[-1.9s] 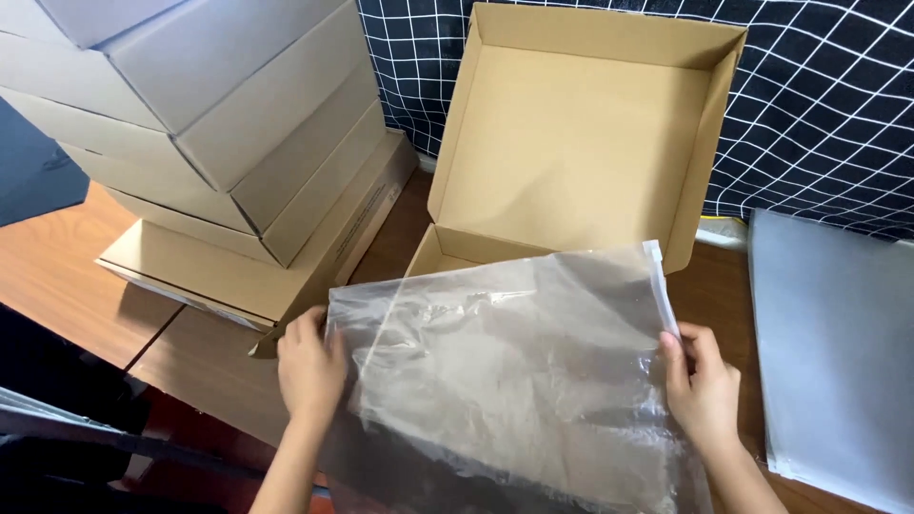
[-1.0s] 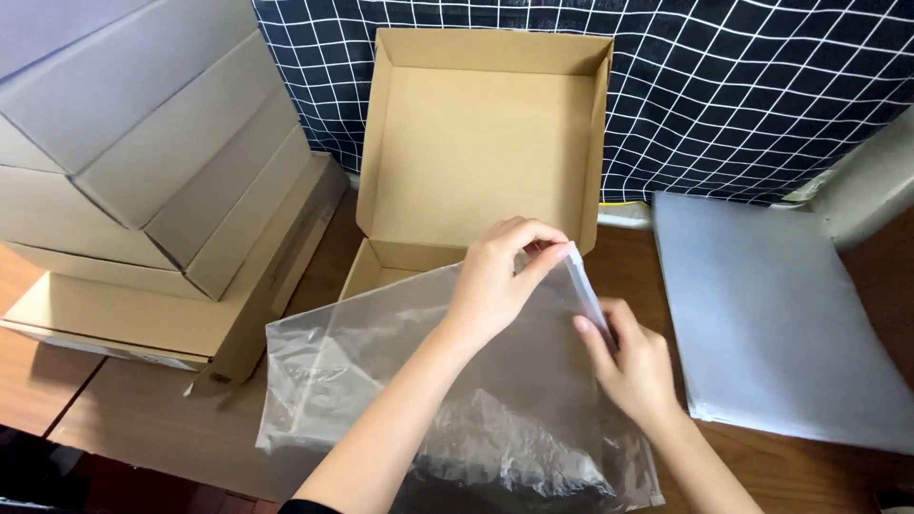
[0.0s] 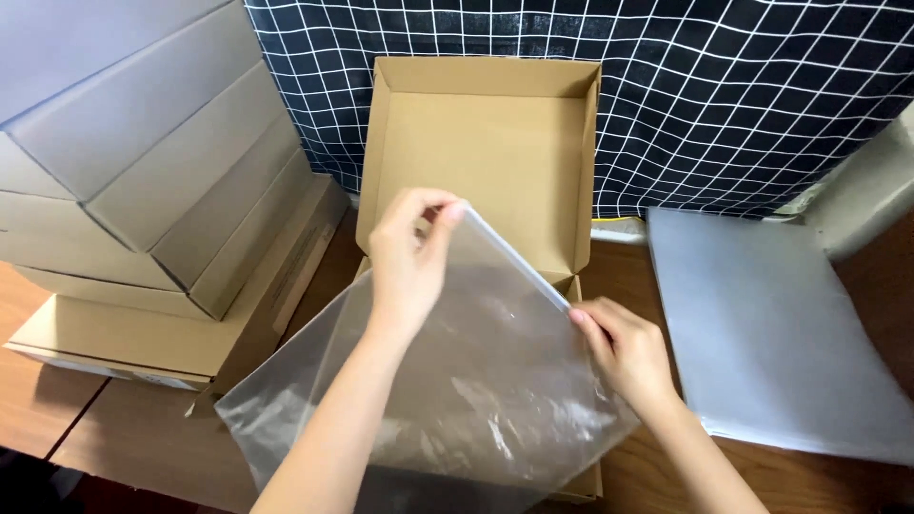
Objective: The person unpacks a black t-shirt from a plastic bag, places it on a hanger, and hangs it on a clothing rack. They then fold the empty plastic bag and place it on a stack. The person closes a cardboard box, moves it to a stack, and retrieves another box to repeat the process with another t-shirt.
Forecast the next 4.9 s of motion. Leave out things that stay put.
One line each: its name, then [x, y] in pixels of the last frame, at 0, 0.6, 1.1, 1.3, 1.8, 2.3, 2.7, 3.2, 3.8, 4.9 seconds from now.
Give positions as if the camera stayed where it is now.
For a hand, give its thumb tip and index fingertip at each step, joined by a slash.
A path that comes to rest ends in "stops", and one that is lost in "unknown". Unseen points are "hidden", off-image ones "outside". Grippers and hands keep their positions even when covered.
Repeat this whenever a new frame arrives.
clear plastic zip bag: [436, 378] [435, 377] [426, 390] [433, 395] [544, 350] [585, 325] [585, 343] [599, 357] [777, 307] [788, 341]
left hand: [460, 204]/[460, 205] [387, 201]/[395, 204] [434, 234]/[438, 240] [461, 243]/[462, 250] [426, 262]/[418, 232] [444, 334]/[446, 335] [460, 376]/[448, 370] [441, 338]/[434, 324] [747, 267]/[762, 208] [688, 312]/[675, 296]
right hand: [576, 313]/[568, 319] [637, 344]/[631, 348] [552, 335]/[550, 304] [525, 317]/[513, 309] [698, 276]/[693, 279] [702, 356]/[703, 354] [719, 372]/[722, 371] [726, 403]/[733, 396] [841, 407]/[854, 407] outside/[904, 375]

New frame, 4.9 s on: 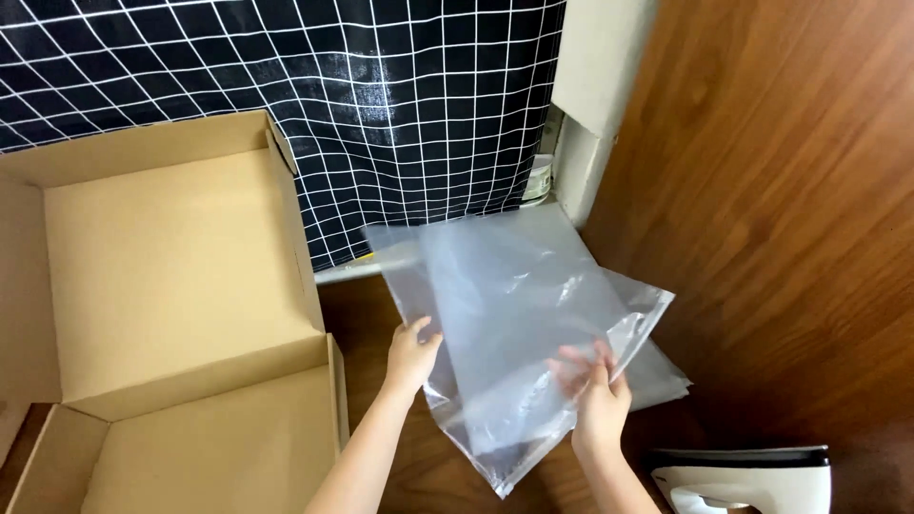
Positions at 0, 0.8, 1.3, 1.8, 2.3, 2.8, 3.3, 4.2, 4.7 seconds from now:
clear plastic zip bag: [514, 336] [550, 322] [537, 324] [544, 327] [540, 326] [541, 319] [488, 335] stops
left hand: [435, 333]/[430, 317] [464, 331]/[453, 321] [471, 367]/[469, 356] [475, 370]/[469, 360] [482, 391]/[470, 375] [488, 396]/[474, 380] [427, 420]/[422, 395] outside outside
right hand: [601, 351]/[595, 338] [613, 369]/[623, 349] [565, 371]/[590, 364] [524, 417]/[524, 448] [516, 379]/[514, 394] [513, 400]/[514, 372] [487, 414]/[506, 369] [313, 263]/[325, 271] [317, 294]/[325, 300]

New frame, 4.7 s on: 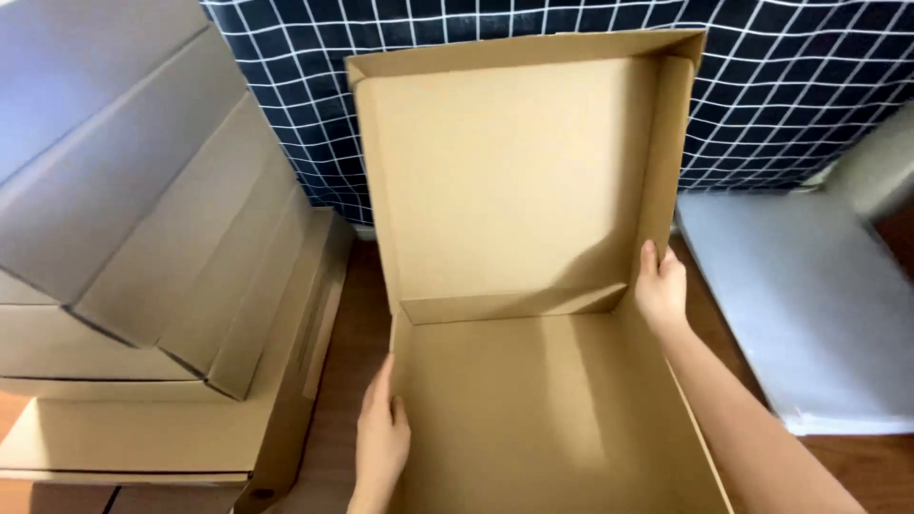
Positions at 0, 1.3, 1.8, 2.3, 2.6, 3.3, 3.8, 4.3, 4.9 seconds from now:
empty cardboard mailer box: [521, 300] [546, 347] [541, 355] [521, 300] [512, 308] [529, 316] [572, 308] [534, 282] [522, 281]
left hand: [393, 405]/[388, 353] [323, 390]/[338, 281] [312, 398]/[351, 322] [349, 347]/[409, 328] [351, 370]/[402, 342] [351, 347]/[368, 326] [272, 324]/[340, 276] [263, 324]/[326, 284] [364, 241]/[345, 206]
right hand: [651, 243]/[640, 251] [793, 214]/[808, 180] [819, 260]/[789, 226] [735, 315]/[690, 299] [721, 335]/[664, 320] [781, 320]/[704, 311] [910, 223]/[790, 236] [912, 195]/[785, 190] [722, 241]/[719, 203]

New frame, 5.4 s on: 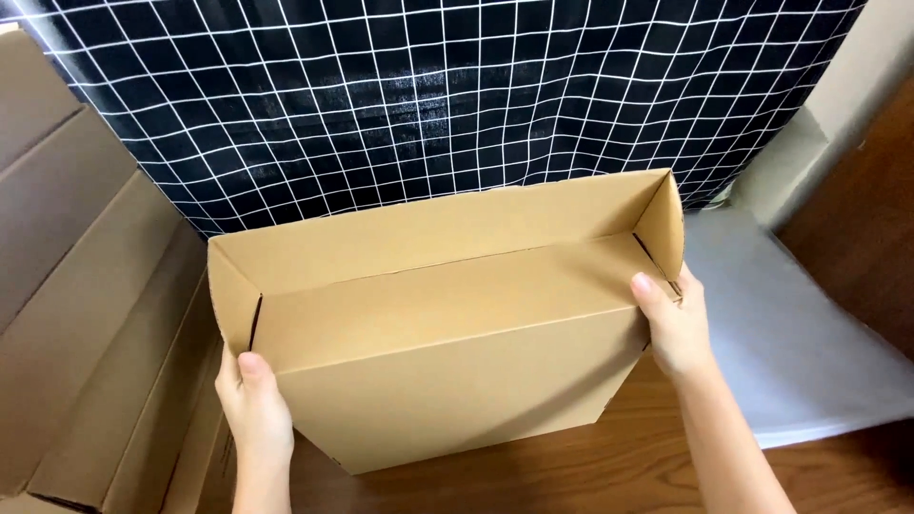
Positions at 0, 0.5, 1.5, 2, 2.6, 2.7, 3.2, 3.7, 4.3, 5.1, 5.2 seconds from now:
empty cardboard mailer box: [457, 343] [463, 360] [471, 363] [528, 433] outside outside outside outside outside outside outside
left hand: [247, 347]/[251, 307] [238, 388]/[264, 303] [264, 369]/[260, 330] outside/[239, 412] outside outside outside outside outside outside outside
right hand: [636, 280]/[631, 245] [669, 305]/[636, 236] [660, 299]/[649, 247] [721, 361]/[679, 283] [755, 493]/[706, 497] [758, 508]/outside outside outside unknown

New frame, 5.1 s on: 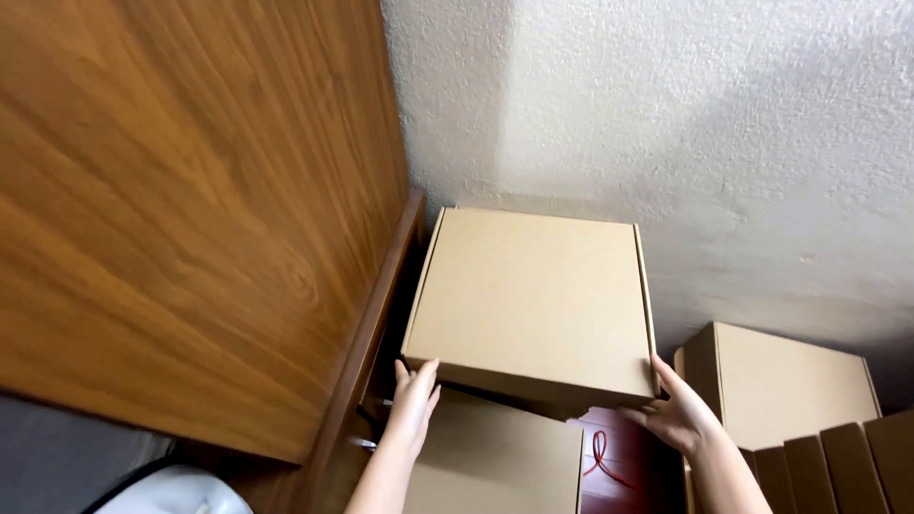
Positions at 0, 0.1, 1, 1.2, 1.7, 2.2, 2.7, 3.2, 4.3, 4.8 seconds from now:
empty cardboard mailer box: [536, 300] [530, 294] [534, 260] [534, 260] [534, 260] [534, 260] [534, 260] [534, 260] [534, 260] hidden
cardboard mailer box with shirts: [493, 460] [493, 460] [493, 460] [493, 460] [493, 460] [493, 460] [493, 460] [485, 430] outside outside
left hand: [434, 360]/[393, 363] [429, 354]/[396, 359] [431, 353]/[430, 342] [406, 416]/[409, 403] outside outside outside outside outside unknown
right hand: [653, 358]/[640, 369] [645, 365]/[631, 371] [652, 365]/[634, 359] [629, 376]/[617, 374] [588, 459]/[579, 465] outside outside outside outside outside

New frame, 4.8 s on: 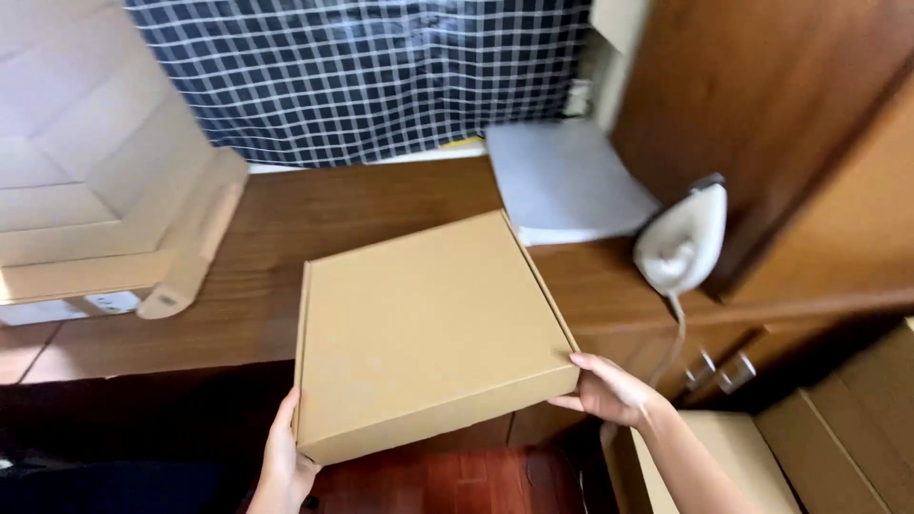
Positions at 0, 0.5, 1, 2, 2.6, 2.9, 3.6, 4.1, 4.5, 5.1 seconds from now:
cardboard mailer box with shirts: [428, 336] [414, 249] [396, 210] [383, 166] [383, 148] [366, 144] [383, 154] stops
black LAAS t-shirt in plastic bag: hidden hidden hidden hidden [286, 72] [286, 72] [286, 72] [323, 115] [316, 103] [330, 114]
left hand: [298, 387]/[317, 389] [306, 314]/[304, 308] [292, 256]/[296, 255] [308, 214]/[308, 220] [312, 241]/[308, 226] [296, 269]/[300, 249] [335, 233]/[330, 219] [341, 252]/[345, 247] [334, 240]/[340, 234] [340, 264]/[342, 265]
right hand: [569, 358]/[545, 352] [529, 244]/[513, 255] [495, 215]/[489, 236] [502, 140]/[469, 159] [451, 68]/[438, 85] [397, 76]/[434, 60] [428, 175]/[442, 170] [430, 269]/[424, 228] [424, 271]/[416, 229] [424, 245]/[441, 212]

